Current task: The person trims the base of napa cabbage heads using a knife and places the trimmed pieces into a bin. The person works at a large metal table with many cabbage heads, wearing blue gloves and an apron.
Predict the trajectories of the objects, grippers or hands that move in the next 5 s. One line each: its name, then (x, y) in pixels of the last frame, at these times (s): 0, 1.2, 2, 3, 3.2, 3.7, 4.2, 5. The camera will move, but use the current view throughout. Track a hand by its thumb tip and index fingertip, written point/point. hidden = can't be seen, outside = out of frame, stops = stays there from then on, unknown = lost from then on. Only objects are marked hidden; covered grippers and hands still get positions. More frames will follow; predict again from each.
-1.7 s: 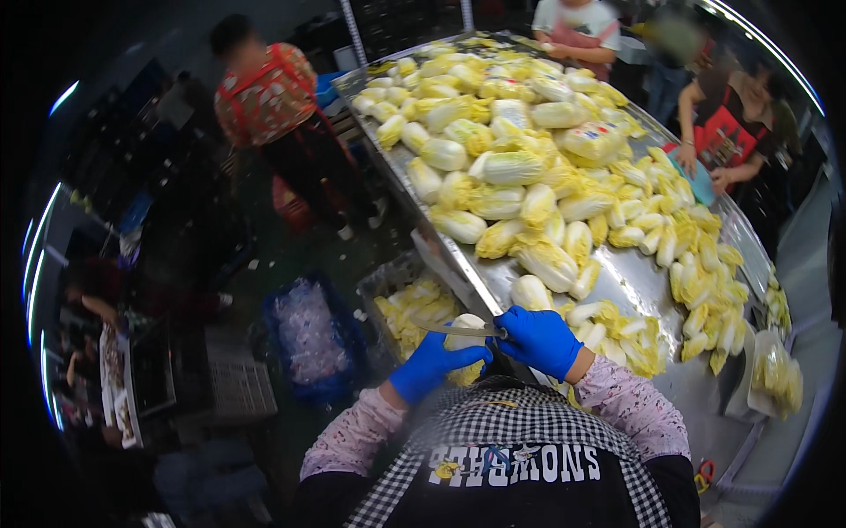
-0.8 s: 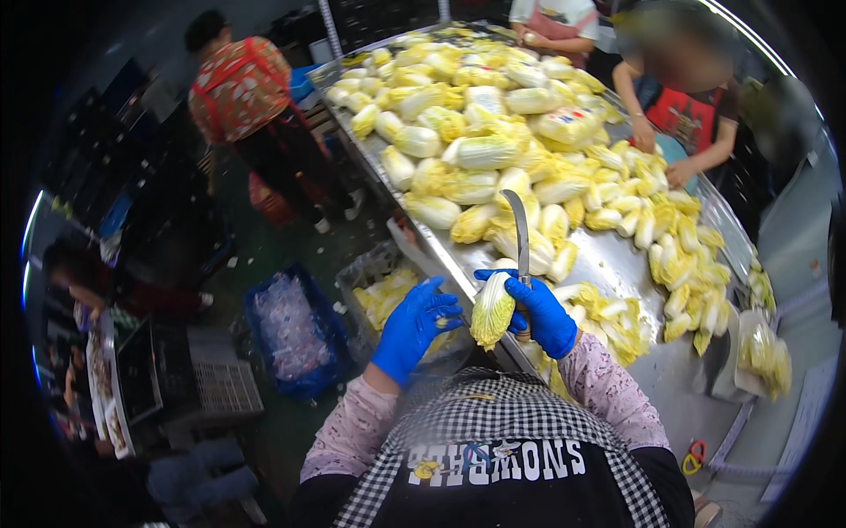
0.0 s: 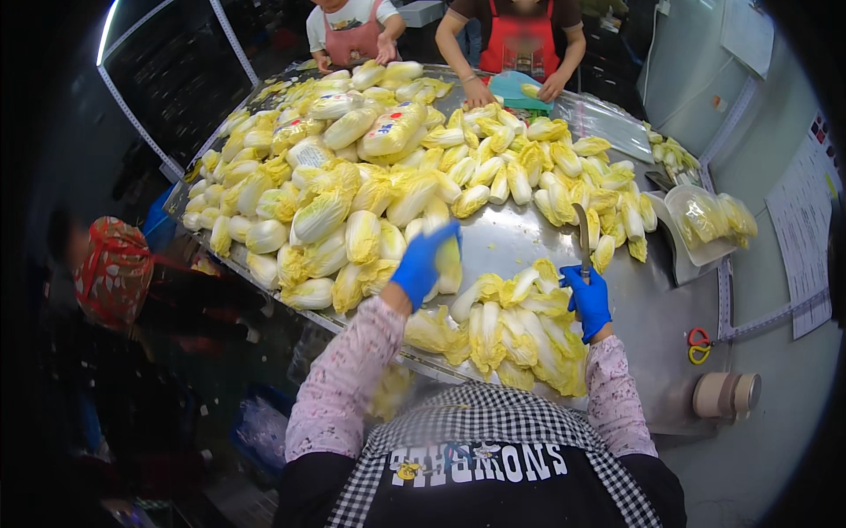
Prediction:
curved knife: (584, 244) (485, 256) (478, 242) (476, 167) (385, 296) (309, 363) (299, 406) (314, 441)
napa cabbage head: (431, 331) (428, 324) (446, 337) (439, 325) (404, 332) (339, 415) (329, 475) (330, 456)
left hand: (444, 223)/(454, 223) (425, 339)/(431, 305) (453, 335)/(413, 313) (438, 310)/(440, 293) (399, 326)/(383, 298) (327, 414)/(321, 387) (308, 472)/(322, 441) (335, 455)/(319, 424)
right hand: (568, 269)/(566, 273) (489, 291)/(486, 291) (460, 270)/(476, 258) (474, 201)/(473, 204) (411, 336)/(405, 283) (343, 394)/(318, 356) (332, 414)/(293, 404) (340, 421)/(319, 413)

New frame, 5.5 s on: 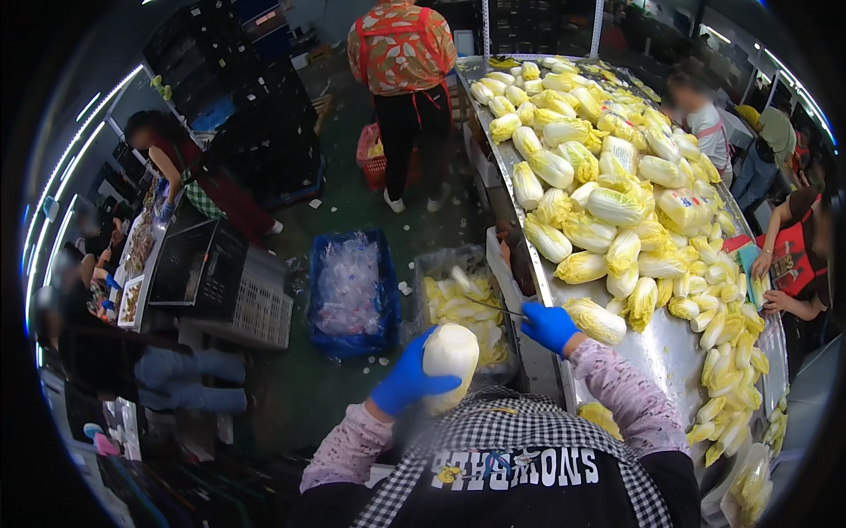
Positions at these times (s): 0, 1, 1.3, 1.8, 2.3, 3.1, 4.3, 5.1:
curved knife: (496, 308) (506, 321) (495, 301) (499, 288) (497, 244) (529, 240) (566, 257) (663, 325)
napa cabbage head: (448, 364) (454, 370) (455, 343) (484, 333) (467, 313) (511, 296) (534, 318) (600, 340)
left hand: (462, 375)/(460, 329) (465, 381)/(460, 331) (462, 354)/(452, 308) (482, 323)/(481, 301) (451, 298)/(458, 283) (481, 275)/(477, 260) (497, 260)/(494, 250) (571, 314)/(591, 316)
right hand: (516, 330)/(521, 320) (523, 344)/(529, 333) (498, 344)/(502, 309) (494, 334)/(502, 283) (497, 301)/(498, 268) (521, 275)/(506, 279) (551, 309)/(542, 289) (631, 370)/(631, 363)

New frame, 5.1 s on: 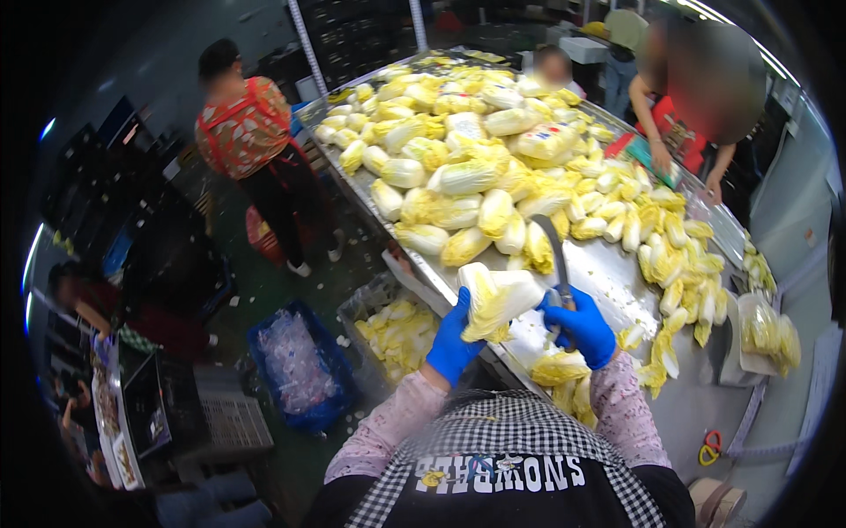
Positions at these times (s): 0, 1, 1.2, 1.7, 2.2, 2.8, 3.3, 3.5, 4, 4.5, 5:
curved knife: (556, 255) (588, 278) (589, 271) (588, 272) (582, 275) (618, 287) (598, 274) (582, 281) (592, 294) (595, 277) (583, 279)
napa cabbage head: (502, 301) (559, 308) (562, 305) (566, 310) (566, 314) (550, 305) (572, 316) (568, 314) (554, 312) (569, 314) (566, 316)
left hand: (462, 293)/(487, 285) (560, 299)/(564, 286) (558, 296)/(564, 284) (566, 309)/(564, 284) (577, 328)/(573, 278) (555, 291)/(562, 279) (572, 302)/(577, 286) (575, 313)/(567, 286) (553, 291)/(567, 289) (574, 306)/(572, 296) (569, 324)/(569, 292)
right hand: (547, 311)/(546, 305) (574, 318)/(581, 298) (577, 312)/(590, 282) (578, 318)/(588, 282) (577, 321)/(585, 285) (602, 335)/(610, 308) (582, 316)/(586, 301) (579, 316)/(589, 301) (583, 331)/(593, 320) (575, 317)/(579, 308) (579, 326)/(589, 292)

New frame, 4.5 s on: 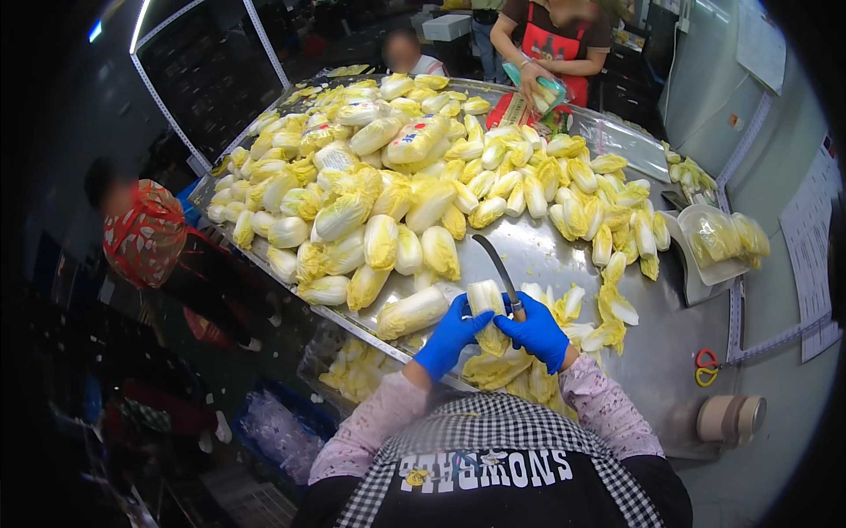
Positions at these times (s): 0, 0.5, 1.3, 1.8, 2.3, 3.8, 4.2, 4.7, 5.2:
curved knife: (501, 271) (488, 278) (506, 284) (486, 285) (501, 306) (466, 212) (358, 273) (317, 343) (298, 337)
napa cabbage head: (488, 317) (485, 322) (474, 316) (473, 330) (460, 349) hidden hidden hidden hidden
napa cabbage head: hidden hidden hidden hidden hidden (449, 282) (351, 333) (325, 395) (333, 400)
left hand: (488, 309)/(487, 295) (489, 330)/(481, 294) (459, 309)/(482, 275) (478, 328)/(489, 293) (470, 350)/(489, 331) (421, 299)/(451, 276) (364, 342)/(339, 313) (312, 397)/(310, 377) (322, 405)/(311, 380)
right hand: (494, 320)/(497, 306) (501, 327)/(501, 288) (503, 334)/(513, 298) (496, 326)/(499, 311) (517, 338)/(519, 328) (476, 246)/(441, 258) (367, 332)/(365, 282) (350, 388)/(326, 348) (326, 390)/(316, 362)

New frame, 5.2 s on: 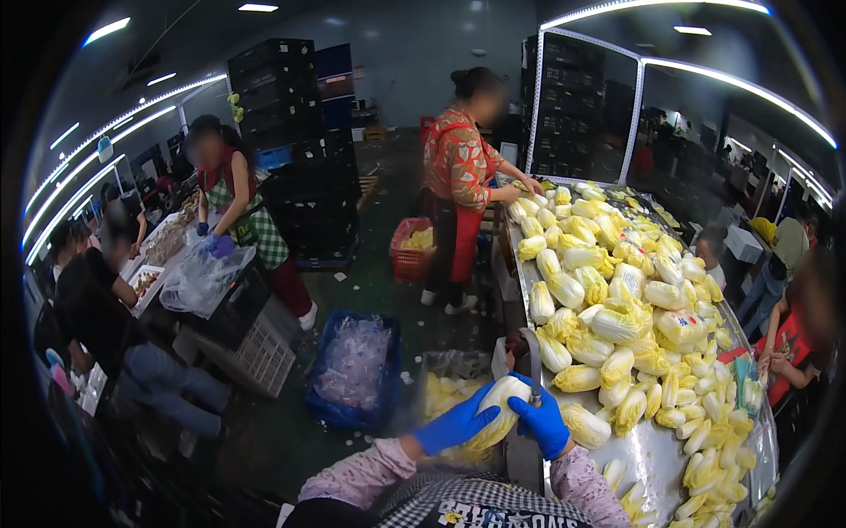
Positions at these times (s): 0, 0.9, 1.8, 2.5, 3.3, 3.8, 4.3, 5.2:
curved knife: (534, 359) (537, 383) (496, 429) (499, 392) (474, 412) (471, 398) (493, 381) (497, 373)
napa cabbage head: (497, 413) (491, 410) (457, 437) (477, 427) (458, 455) (455, 442) (435, 414) (486, 408)
left hand: (495, 408)/(499, 387) (503, 424)/(506, 392) (468, 456)/(466, 418) (461, 403)/(482, 405) (461, 445)/(460, 425) (466, 440)/(461, 406) (432, 397)/(449, 394) (488, 413)/(484, 375)
right hand: (509, 405)/(515, 382) (533, 410)/(541, 381) (521, 438)/(524, 430) (484, 428)/(495, 402) (470, 448)/(479, 425) (466, 441)/(477, 413) (483, 415)/(493, 389) (501, 411)/(509, 376)

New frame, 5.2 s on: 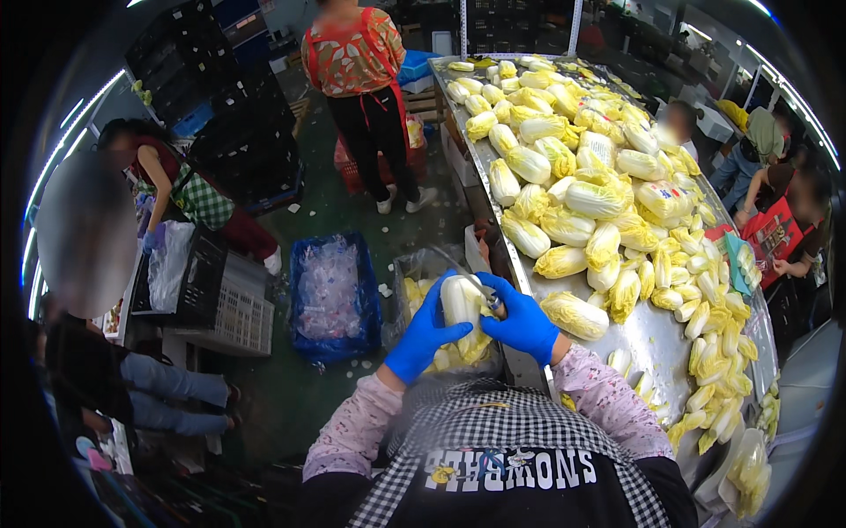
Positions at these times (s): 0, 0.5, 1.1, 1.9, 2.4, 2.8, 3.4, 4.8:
curved knife: (467, 275) (473, 263) (457, 281) (458, 288) (461, 292) (477, 298) (596, 325) (646, 336)
napa cabbage head: (464, 318) (428, 321) (447, 329) (430, 341) (448, 336) (469, 333) (576, 361) (608, 365)
left hand: (468, 324)/(454, 279) (403, 300)/(443, 287) (446, 312)/(446, 291) (422, 350)/(445, 310) (414, 304)/(460, 297) (478, 333)/(466, 300) (586, 367)/(590, 330) (618, 346)/(626, 345)
right hand: (482, 318)/(482, 275) (471, 308)/(480, 272) (467, 330)/(469, 292) (470, 314)/(475, 290) (461, 336)/(464, 304) (488, 336)/(489, 289) (585, 363)/(608, 325) (626, 377)/(647, 348)

